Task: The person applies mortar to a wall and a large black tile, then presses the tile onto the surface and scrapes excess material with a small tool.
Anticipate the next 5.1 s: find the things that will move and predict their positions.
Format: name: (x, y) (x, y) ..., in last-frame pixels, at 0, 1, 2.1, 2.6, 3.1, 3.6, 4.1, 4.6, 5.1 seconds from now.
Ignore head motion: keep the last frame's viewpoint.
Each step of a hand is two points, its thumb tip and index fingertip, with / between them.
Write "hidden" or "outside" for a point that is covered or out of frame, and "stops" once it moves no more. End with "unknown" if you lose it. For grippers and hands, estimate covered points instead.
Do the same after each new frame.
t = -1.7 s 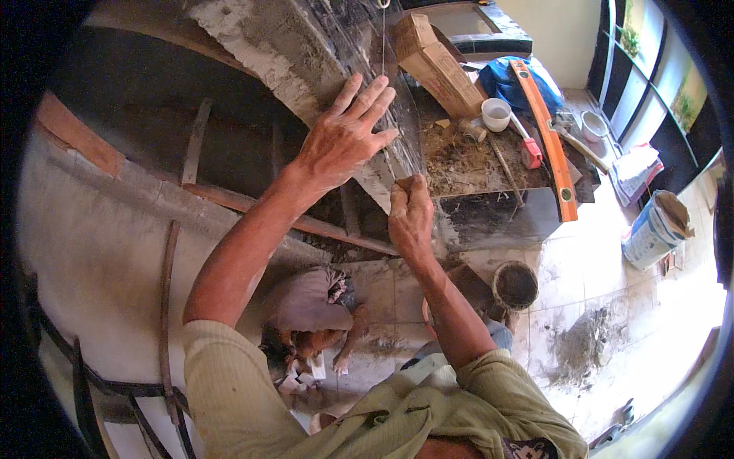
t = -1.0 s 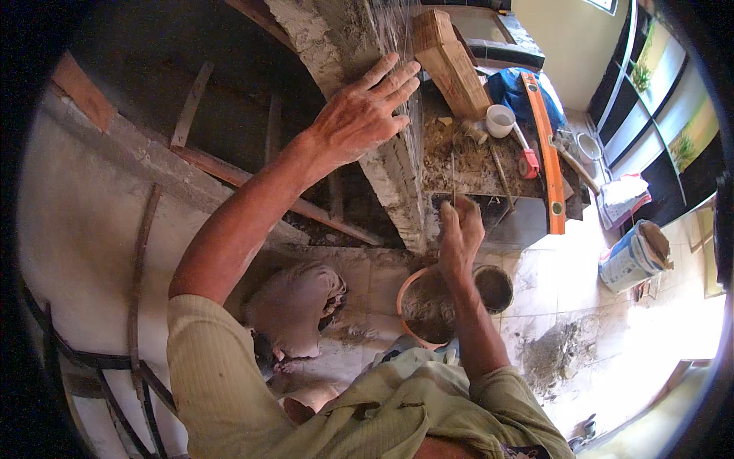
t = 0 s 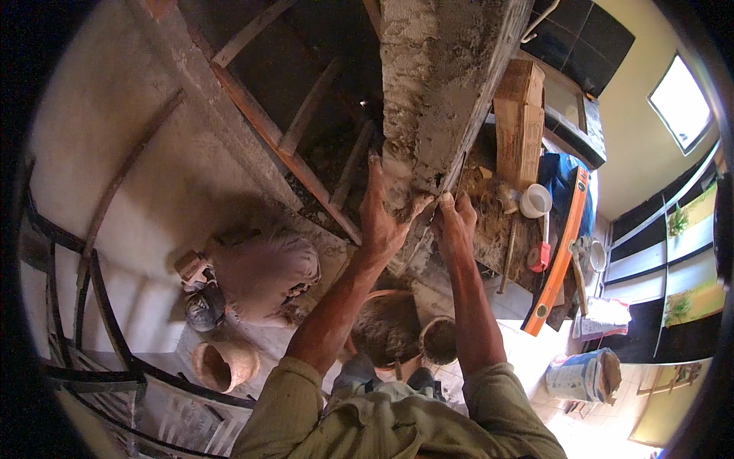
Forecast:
left hand: (427, 199)/(380, 156) (421, 200)/(375, 151) (417, 189)/(368, 142) (422, 190)/(366, 146) (423, 197)/(369, 147) (428, 192)/(374, 148) (429, 200)/(376, 146) (429, 203)/(384, 158) (430, 194)/(375, 140)

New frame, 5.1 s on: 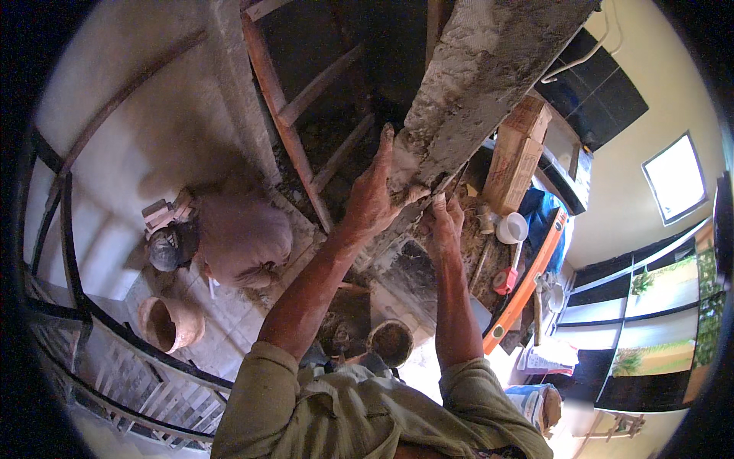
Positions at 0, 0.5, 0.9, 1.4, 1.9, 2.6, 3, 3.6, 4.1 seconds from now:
left hand: (425, 193)/(389, 129) (424, 200)/(384, 142) (418, 206)/(382, 149) (416, 204)/(382, 152) (417, 209)/(378, 156) (416, 206)/(377, 152) (415, 206)/(376, 156) (412, 215)/(379, 167) (408, 216)/(371, 169)

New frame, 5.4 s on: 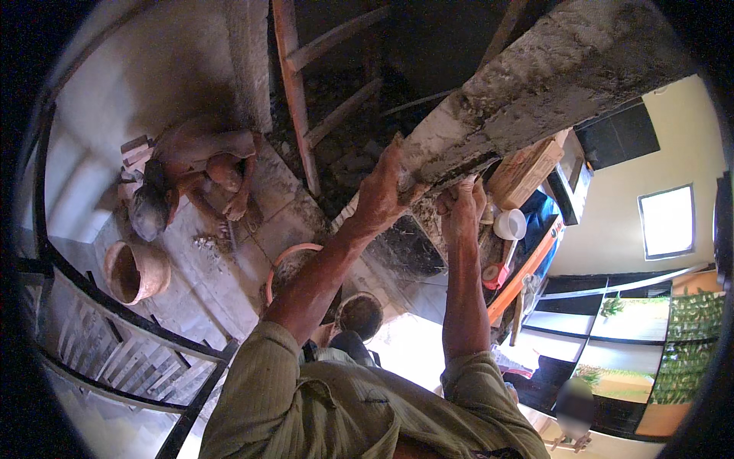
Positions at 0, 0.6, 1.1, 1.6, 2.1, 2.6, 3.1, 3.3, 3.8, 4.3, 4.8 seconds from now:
small metal scraper with wooden handle: hidden hidden hidden (484, 168) (479, 169) (480, 157) (482, 157) (479, 154) (475, 165) (481, 167) hidden
left hand: (427, 186)/(399, 136) (418, 190)/(389, 135) (414, 194)/(392, 143) (410, 192)/(385, 139) (405, 188)/(388, 140) (389, 177)/(370, 134) (393, 182)/(367, 137) (393, 171)/(369, 127) (428, 178)/(407, 125) (446, 170)/(417, 102) (446, 173)/(425, 110)
right hand: (468, 172)/(459, 177) (474, 170)/(462, 172) (472, 171)/(462, 176) (470, 169)/(457, 176) (464, 168)/(448, 170) (462, 166)/(442, 169) (462, 170)/(442, 170) (458, 164)/(438, 173) (458, 169)/(444, 171) (464, 168)/(455, 170) (462, 170)/(454, 176)

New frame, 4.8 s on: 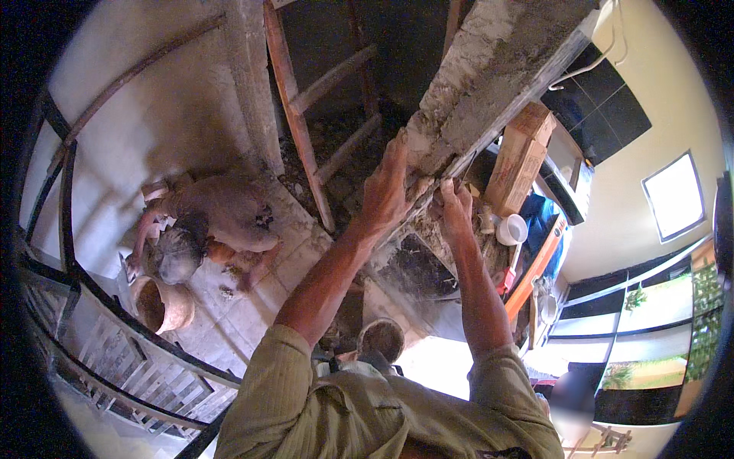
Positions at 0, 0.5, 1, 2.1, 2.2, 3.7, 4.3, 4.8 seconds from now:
left hand: (429, 185)/(400, 133) (445, 169)/(404, 107) (441, 157)/(399, 96) (449, 158)/(411, 98) (448, 159)/(409, 99) (425, 178)/(401, 129) (416, 188)/(393, 147) (412, 204)/(384, 163)

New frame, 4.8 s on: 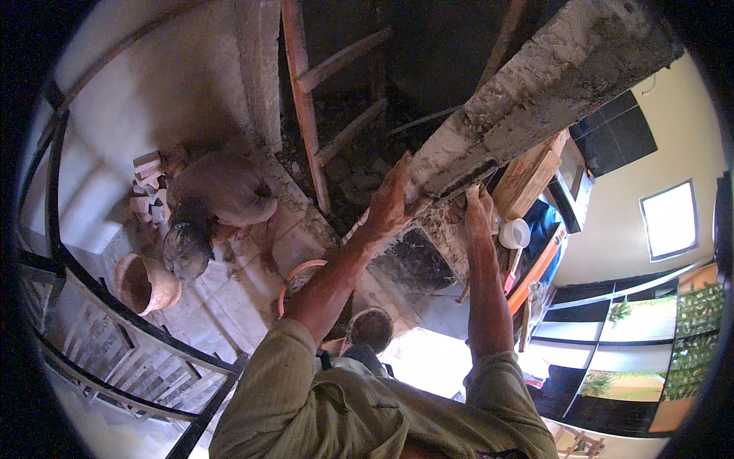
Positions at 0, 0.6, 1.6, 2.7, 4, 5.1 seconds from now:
left hand: (428, 200)/(404, 155) (432, 200)/(403, 153) (417, 209)/(396, 166) (391, 205)/(375, 171) (381, 207)/(368, 169) (375, 208)/(359, 170)
right hand: (472, 180)/(462, 177) (472, 185)/(461, 181) (477, 183)/(466, 178) (465, 179)/(447, 187) (463, 176)/(444, 183) (455, 171)/(441, 187)

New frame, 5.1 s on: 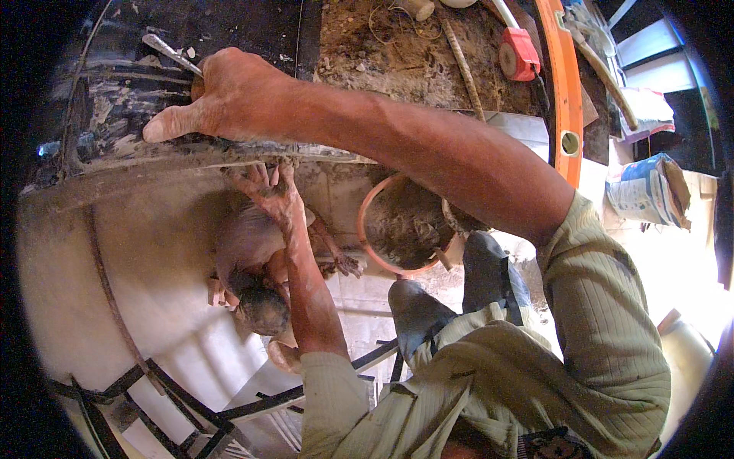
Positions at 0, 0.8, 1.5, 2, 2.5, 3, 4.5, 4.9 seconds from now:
small metal scraper with wooden handle: (183, 62) (184, 68) (199, 55) (200, 58) (214, 63) (230, 55) (462, 160) (388, 38)
left hand: (287, 165)/(235, 168) (277, 156)/(203, 157) (255, 153)/(158, 164) (206, 158)/(100, 199) (155, 165)/(56, 206) (107, 178)/(34, 224) (389, 252)/(377, 244) (394, 270)/(377, 261)
right hand: (156, 147)/(222, 125) (166, 127)/(204, 116) (179, 106)/(218, 95) (182, 112)/(219, 113) (199, 112)/(235, 102) (210, 94)/(260, 89) (465, 174)/(477, 168) (387, 62)/(390, 44)

